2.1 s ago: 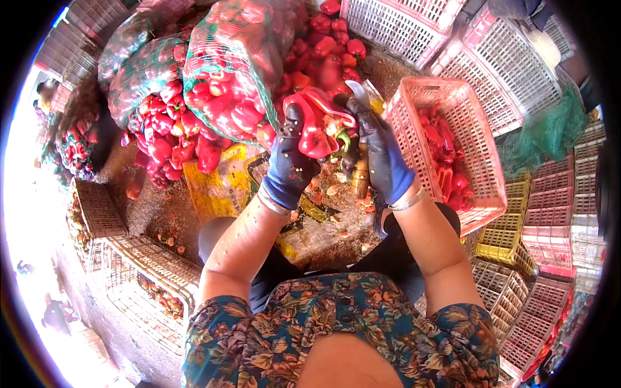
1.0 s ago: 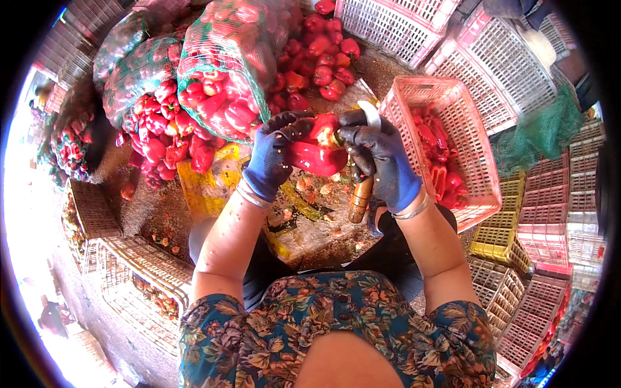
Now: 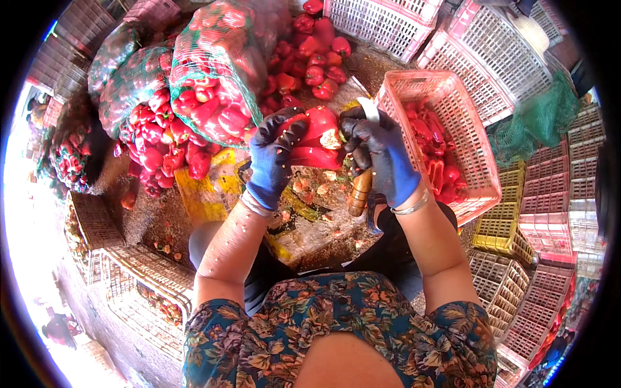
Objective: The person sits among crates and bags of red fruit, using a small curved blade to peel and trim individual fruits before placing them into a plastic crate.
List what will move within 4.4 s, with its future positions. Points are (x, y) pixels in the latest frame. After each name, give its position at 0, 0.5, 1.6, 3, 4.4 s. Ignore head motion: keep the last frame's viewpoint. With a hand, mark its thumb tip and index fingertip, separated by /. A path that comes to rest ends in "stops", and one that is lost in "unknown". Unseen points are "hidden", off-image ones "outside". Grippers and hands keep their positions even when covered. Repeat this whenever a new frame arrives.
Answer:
curved knife with wooden handle: (367, 155) (353, 138) (406, 119) (467, 144) (340, 123)
red bell pepper: (313, 139) (312, 130) (303, 141) (385, 103) hidden
left hand: (300, 126)/(298, 113) (302, 126)/(294, 111) (284, 136)/(277, 122) (381, 133)/(387, 105) (262, 134)/(265, 134)
right hand: (354, 126)/(349, 122) (323, 141)/(337, 119) (384, 99)/(396, 90) (489, 104)/(492, 107) (329, 116)/(327, 115)

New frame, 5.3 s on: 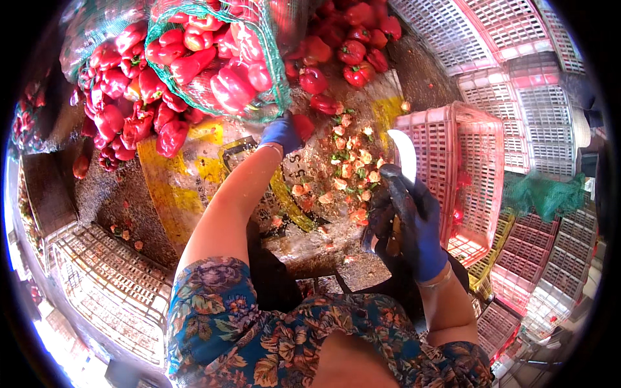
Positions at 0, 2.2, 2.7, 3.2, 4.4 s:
curved knife with wooden handle: (403, 192) (439, 233) (459, 240) (482, 209) (465, 235)
red bell pepper: (300, 127) (418, 213) (429, 209) (431, 198) (411, 255)
left hand: (302, 136)/(290, 116) (416, 252)/(426, 168) (436, 206)/(435, 158) (431, 211)/(423, 149) (420, 245)/(421, 216)
right hand: (401, 188)/(390, 172) (396, 247)/(435, 200) (432, 236)/(460, 207) (476, 202)/(474, 178) (447, 245)/(448, 215)

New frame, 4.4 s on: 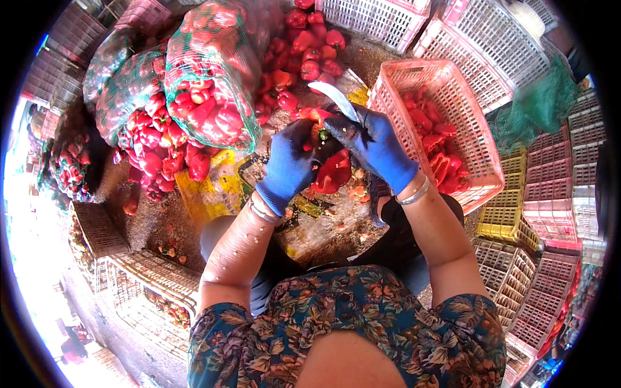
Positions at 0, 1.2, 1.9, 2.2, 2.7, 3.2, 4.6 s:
curved knife with wooden handle: (355, 118) (405, 107) (432, 103) (507, 129) (456, 122) (369, 107) (335, 123)
red bell pepper: (325, 150) (360, 121) (384, 109) (445, 140) hidden hidden hidden
red bell pepper: hidden hidden hidden hidden hidden (231, 115) (296, 113)
left hand: (335, 145)/(327, 127) (262, 119)/(261, 102) (352, 179)/(353, 148) (447, 162)/(439, 138) (283, 120)/(291, 121) (239, 115)/(215, 123) (277, 108)/(275, 94)
right hand: (334, 127)/(328, 110) (389, 101)/(384, 89) (428, 84)/(418, 90) (497, 111)/(498, 107) (448, 99)/(440, 93) (357, 99)/(357, 99) (312, 126)/(313, 113)

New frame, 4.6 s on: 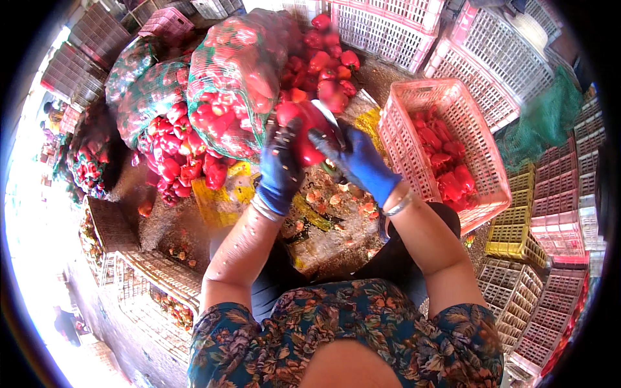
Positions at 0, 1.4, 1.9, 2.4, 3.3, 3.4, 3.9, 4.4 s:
curved knife with wooden handle: (341, 138) (348, 150) (388, 157) (389, 154) (470, 141) (467, 139) (375, 153) (329, 169)
red bell pepper: (307, 129) (328, 142) (308, 125) (331, 141) (425, 129) hidden hidden hidden
red bell pepper: hidden hidden hidden hidden (261, 200) (262, 202) (264, 205) (267, 169)
left hand: (288, 123)/(287, 111) (308, 121)/(326, 125) (279, 113)/(294, 104) (319, 129)/(326, 117) (425, 92)/(405, 87) (371, 104)/(368, 101) (273, 206)/(263, 205) (272, 177)/(268, 157)
right hand: (320, 141)/(322, 129) (336, 156)/(334, 154) (376, 145)/(358, 147) (367, 145)/(367, 130) (473, 110)/(468, 108) (471, 108)/(458, 108) (370, 136)/(362, 139) (318, 152)/(315, 165)

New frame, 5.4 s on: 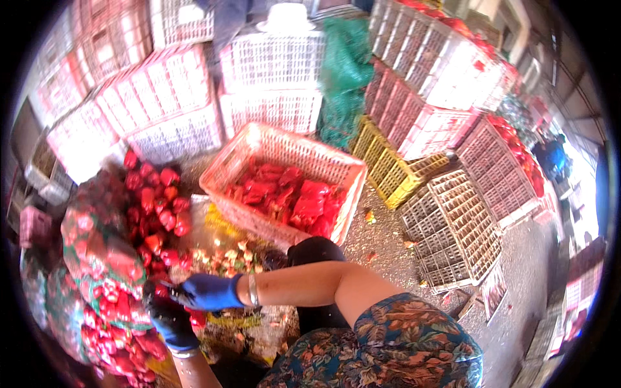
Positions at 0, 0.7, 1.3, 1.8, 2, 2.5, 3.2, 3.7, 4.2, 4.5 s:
curved knife with wooden handle: (182, 290) (189, 280) (183, 275) (198, 258) (200, 271) (204, 258) (209, 263) (208, 265) (210, 266) (216, 262)
red bell pepper: (161, 290) (175, 285) (184, 285) (176, 286) (178, 287) (185, 289) (197, 293) (184, 291) (185, 297) (192, 301)
left hand: (151, 298)/(147, 280) (187, 298)/(168, 277) (190, 307)/(166, 286) (180, 284)/(175, 267) (182, 285)/(177, 271) (183, 285)/(175, 271) (205, 283)/(183, 269) (192, 277)/(170, 268) (186, 284)/(173, 274) (181, 297)/(180, 291)
right hand: (177, 301)/(188, 302) (180, 297)/(163, 264) (182, 287)/(164, 259) (183, 274)/(172, 258) (187, 287)/(175, 265) (185, 261)/(178, 253) (201, 274)/(205, 266) (194, 276)/(196, 269) (201, 277)/(201, 270) (204, 276)/(204, 271)

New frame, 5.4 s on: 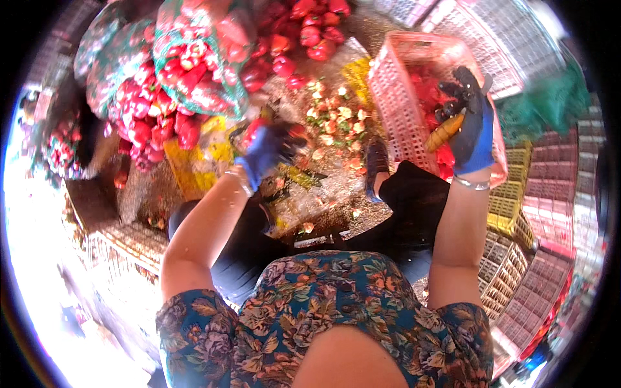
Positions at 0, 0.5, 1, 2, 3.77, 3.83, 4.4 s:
curved knife with wooden handle: (463, 116) (386, 111) (339, 121) (336, 83) (343, 72) (341, 72) (331, 74)
red bell pepper: (255, 131) (256, 129) (272, 127) (294, 72) (252, 93) (255, 94) (254, 83)
left hand: (299, 140)/(303, 132) (263, 139)/(244, 132) (282, 129)/(278, 127) (285, 74)/(283, 48) (289, 83)/(293, 71) (288, 86)/(292, 74) (268, 80)/(274, 68)
right hand: (466, 82)/(455, 74) (388, 83)/(372, 77) (329, 101)/(327, 109) (344, 83)/(313, 106) (322, 91)/(324, 70) (325, 89)/(326, 69) (310, 107)/(306, 75)

